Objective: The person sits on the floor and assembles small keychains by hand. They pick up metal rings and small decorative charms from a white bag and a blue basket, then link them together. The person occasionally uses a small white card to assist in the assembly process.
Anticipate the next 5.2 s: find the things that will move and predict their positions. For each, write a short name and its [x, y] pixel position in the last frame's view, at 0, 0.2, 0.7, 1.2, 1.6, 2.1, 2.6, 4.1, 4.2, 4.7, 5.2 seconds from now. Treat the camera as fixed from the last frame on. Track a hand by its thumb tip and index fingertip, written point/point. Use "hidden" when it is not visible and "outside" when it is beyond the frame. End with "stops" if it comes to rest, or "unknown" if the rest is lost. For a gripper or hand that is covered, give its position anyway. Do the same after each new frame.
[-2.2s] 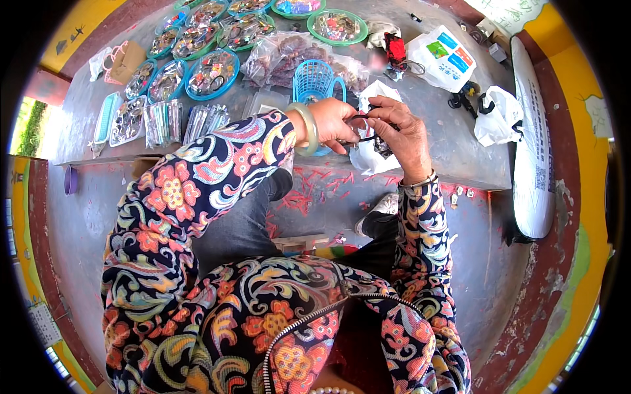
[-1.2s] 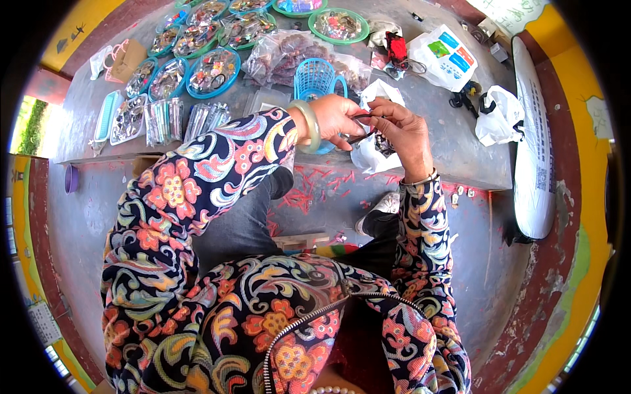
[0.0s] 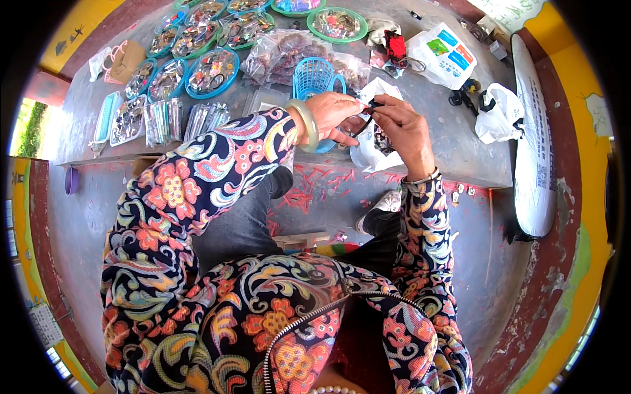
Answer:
black elastic loop with bead charms: [361, 121] [362, 121] [361, 121] [356, 122] [351, 133] [358, 136] [364, 123] [361, 125] [363, 121] [360, 123] [361, 126]
small pink tag: hidden hidden hidden [369, 103] [371, 106] [368, 98] [370, 91] [375, 92] [374, 91] [374, 91] [377, 99]
left hand: [363, 101]/[370, 112] [364, 102]/[371, 112] [365, 98]/[373, 108] [364, 98]/[374, 108] [366, 101]/[376, 110] [362, 120]/[371, 113] [363, 110]/[372, 107] [366, 91]/[375, 100] [365, 89]/[376, 98] [368, 90]/[378, 97] [368, 94]/[377, 103]
right hand: [377, 119]/[376, 111] [377, 115]/[376, 107] [379, 113]/[378, 104] [368, 127]/[366, 115] [364, 132]/[360, 124] [367, 122]/[366, 116] [375, 114]/[382, 95] [374, 114]/[378, 101] [377, 112]/[381, 98] [370, 118]/[375, 108] [372, 122]/[373, 117]

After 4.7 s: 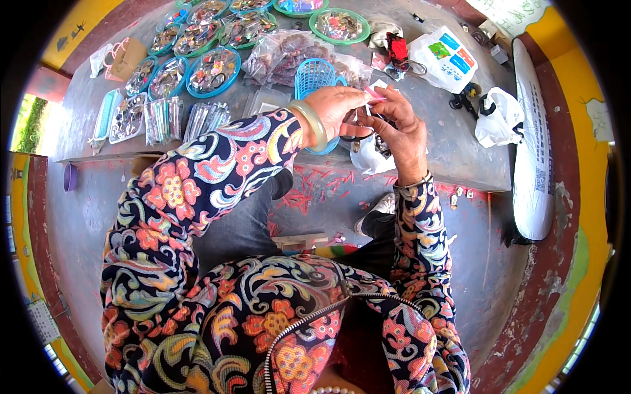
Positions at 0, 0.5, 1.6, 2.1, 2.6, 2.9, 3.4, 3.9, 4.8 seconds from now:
black elastic loop with bead charms: [360, 126] [360, 129] [364, 124] [369, 121] [372, 117] [370, 118] [367, 123] stops
small pink tag: [374, 95] [377, 103] [380, 94] [382, 85] [391, 88] [392, 94] [384, 98] stops
right hand: [369, 121]/[374, 112] [371, 125]/[373, 120] [369, 119]/[377, 109] [388, 106]/[388, 105] [395, 106]/[394, 104] [396, 108]/[392, 105] [397, 115]/[392, 111] stops

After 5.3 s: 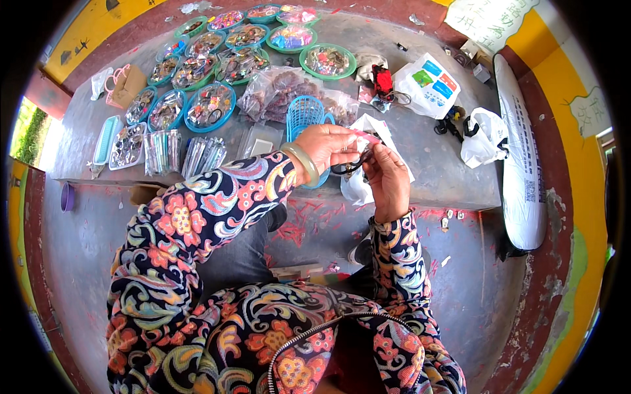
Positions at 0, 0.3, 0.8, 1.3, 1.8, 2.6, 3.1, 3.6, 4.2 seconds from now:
small pink tag: [366, 136] [367, 134] [363, 140] hidden hidden hidden [360, 147] [367, 154] [374, 162]
left hand: [351, 133]/[358, 136] [353, 131]/[361, 136] [356, 140]/[360, 143] [350, 157]/[353, 157] [351, 160]/[354, 161] [355, 154]/[351, 157] [357, 147]/[357, 147] [351, 158]/[356, 155] [361, 150]/[364, 151]
right hand: [383, 147]/[375, 145] [384, 146]/[376, 144] [372, 149]/[372, 141] [363, 159]/[363, 153] [363, 159]/[364, 157] [363, 155]/[363, 151] [368, 153]/[367, 146] [364, 155]/[367, 151] [390, 158]/[387, 158]

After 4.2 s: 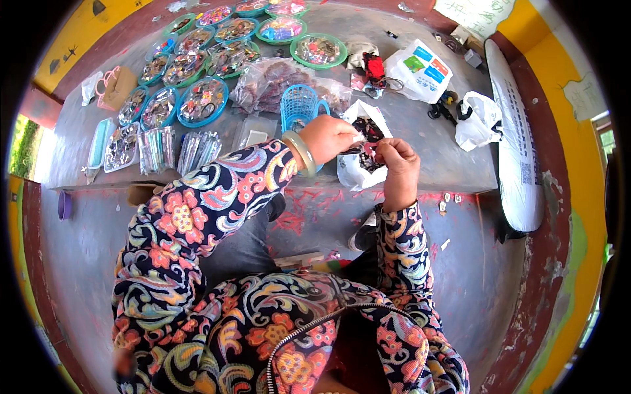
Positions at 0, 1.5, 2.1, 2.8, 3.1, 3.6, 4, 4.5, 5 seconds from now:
black elastic loop with bead charms: [349, 151] [333, 144] [370, 157] [356, 150] [352, 155] [354, 155] [353, 155] [353, 150] [352, 145]
left hand: [356, 137]/[359, 138] [339, 122]/[346, 128] [360, 119]/[373, 126] [354, 128]/[362, 128] [353, 131]/[357, 130] [349, 128]/[357, 126] [344, 128]/[355, 127] [348, 126]/[355, 125] [348, 124]/[352, 127]
right hand: [386, 144]/[382, 144] [447, 284]/[445, 283] [421, 174]/[418, 157] [374, 139]/[373, 133] [370, 142]/[368, 133] [375, 142]/[372, 132] [375, 146]/[370, 144] [375, 146]/[367, 140] [385, 136]/[379, 119]

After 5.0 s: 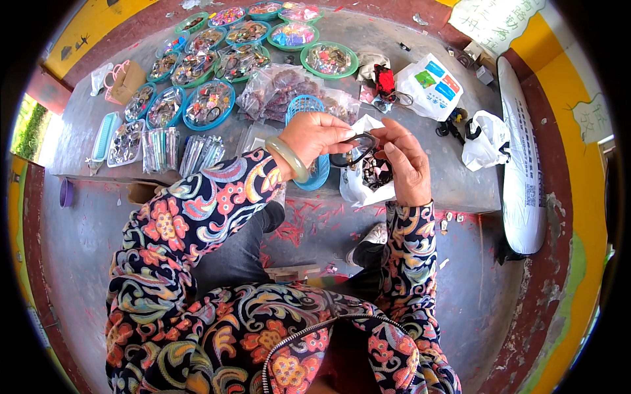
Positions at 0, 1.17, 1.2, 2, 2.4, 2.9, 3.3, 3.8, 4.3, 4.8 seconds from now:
black elastic loop with bead charms: [352, 152] [349, 161] [349, 161] [354, 156] [353, 142] [336, 154] [351, 160] [348, 169] stops
left hand: [349, 130]/[353, 133] [353, 134]/[356, 138] [356, 138]/[357, 140] [350, 144]/[355, 139] [339, 112]/[346, 120] [339, 127]/[342, 128] [347, 158]/[357, 143] [349, 144]/[352, 149] [348, 138]/[354, 145] [348, 143]/[353, 150]
right hand: [387, 144]/[382, 126] [375, 149]/[371, 144] [373, 150]/[370, 145] [369, 152]/[370, 149] [371, 159]/[369, 152] [369, 157]/[370, 138] [371, 148]/[372, 142] [365, 149]/[369, 139] [366, 148]/[367, 143] [362, 148]/[362, 148]

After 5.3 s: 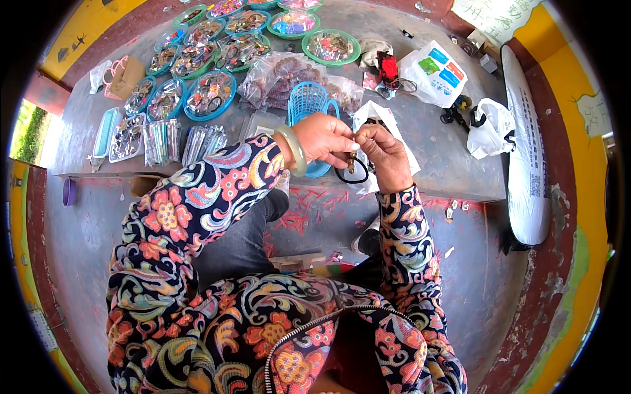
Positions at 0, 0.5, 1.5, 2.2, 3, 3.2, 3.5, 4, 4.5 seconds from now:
black elastic loop with bead charms: [352, 164] [345, 140] [359, 141] [366, 137] [358, 143] [358, 145] [359, 140] [354, 131] [357, 134]
left hand: [356, 141]/[359, 145] [342, 113]/[347, 119] [344, 130]/[349, 131] [346, 124]/[347, 126] [346, 131]/[347, 135] [348, 135]/[350, 139] [343, 128]/[344, 131] [334, 111]/[338, 117] [338, 107]/[343, 114]
right hand: [361, 138]/[358, 136] [349, 152]/[355, 134] [371, 134]/[367, 135] [382, 131]/[375, 130] [370, 134]/[368, 133] [368, 135]/[366, 134] [367, 134]/[367, 129] [369, 140]/[376, 127] [366, 140]/[374, 129]

